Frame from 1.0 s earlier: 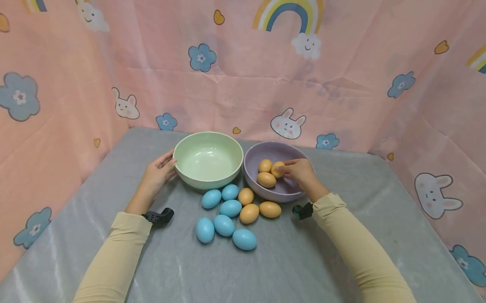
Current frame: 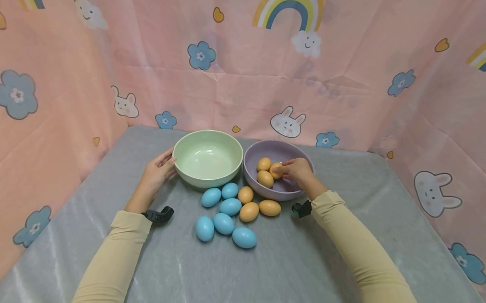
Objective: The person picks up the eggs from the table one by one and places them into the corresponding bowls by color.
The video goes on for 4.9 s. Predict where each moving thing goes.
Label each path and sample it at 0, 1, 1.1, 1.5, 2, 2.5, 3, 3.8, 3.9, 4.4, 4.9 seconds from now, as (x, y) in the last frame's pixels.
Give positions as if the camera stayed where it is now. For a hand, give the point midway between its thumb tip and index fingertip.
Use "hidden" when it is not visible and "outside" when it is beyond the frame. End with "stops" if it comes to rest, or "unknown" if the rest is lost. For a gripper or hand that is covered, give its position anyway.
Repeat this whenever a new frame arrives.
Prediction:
orange egg: (270, 208) (270, 208) (270, 208) (270, 208) (270, 208) (270, 208) (270, 207) (269, 215) (269, 217) (269, 216) (271, 194)
right hand: (285, 167) (284, 167) (284, 169) (284, 181) (281, 194) (279, 202) (277, 205) (277, 211) (276, 212) (275, 211) (278, 188)

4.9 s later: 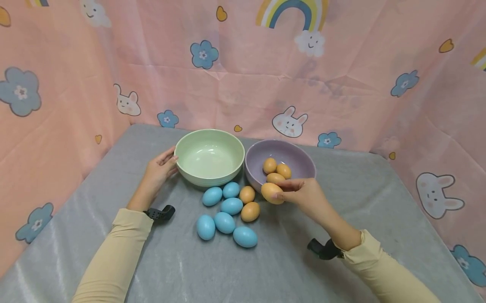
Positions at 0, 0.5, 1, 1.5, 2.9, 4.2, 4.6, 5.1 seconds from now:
orange egg: (273, 194) (274, 174) (273, 168) (267, 168) (264, 173) stops
right hand: (280, 188) (280, 168) (281, 164) (273, 163) (270, 169) (266, 201) (264, 207) (260, 207)

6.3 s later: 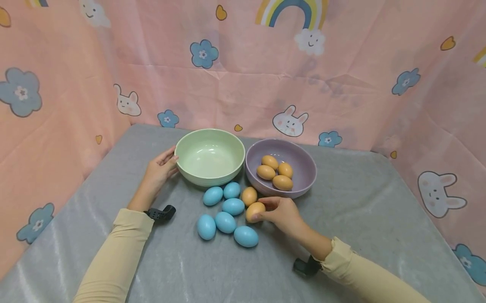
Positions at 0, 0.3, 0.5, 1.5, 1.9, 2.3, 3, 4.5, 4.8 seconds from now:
orange egg: (255, 212) (259, 207) (262, 202) (285, 165) (289, 158) (289, 155) (288, 154) (282, 163) (280, 166)
right hand: (262, 207) (266, 202) (270, 197) (291, 160) (296, 153) (296, 152) (296, 151) (289, 160) (289, 160)

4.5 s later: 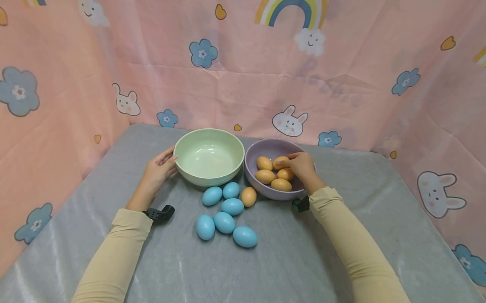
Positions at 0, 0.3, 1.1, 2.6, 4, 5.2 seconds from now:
right hand: (289, 160) (289, 160) (278, 167) (261, 199) (253, 194) (257, 185)

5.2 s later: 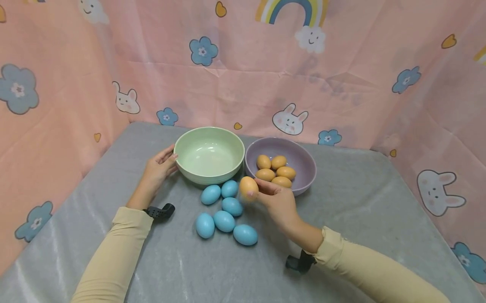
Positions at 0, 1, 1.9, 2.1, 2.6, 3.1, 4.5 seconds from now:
orange egg: (249, 189) (263, 165) (265, 157) (264, 157) (263, 158) (261, 160) (258, 167)
right hand: (258, 184) (272, 162) (273, 152) (273, 152) (271, 154) (268, 155) (266, 162)

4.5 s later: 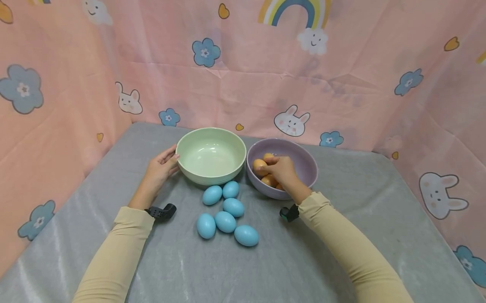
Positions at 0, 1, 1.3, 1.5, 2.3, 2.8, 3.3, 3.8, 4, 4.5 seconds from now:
blue egg: (246, 236) (246, 236) (246, 236) (246, 236) (246, 236) (246, 235) (246, 236) (248, 215) (245, 200) (229, 177)
right hand: (267, 163) (270, 161) (269, 171) (268, 180) (258, 216) (255, 228) (253, 232) (255, 213) (252, 198) (237, 174)

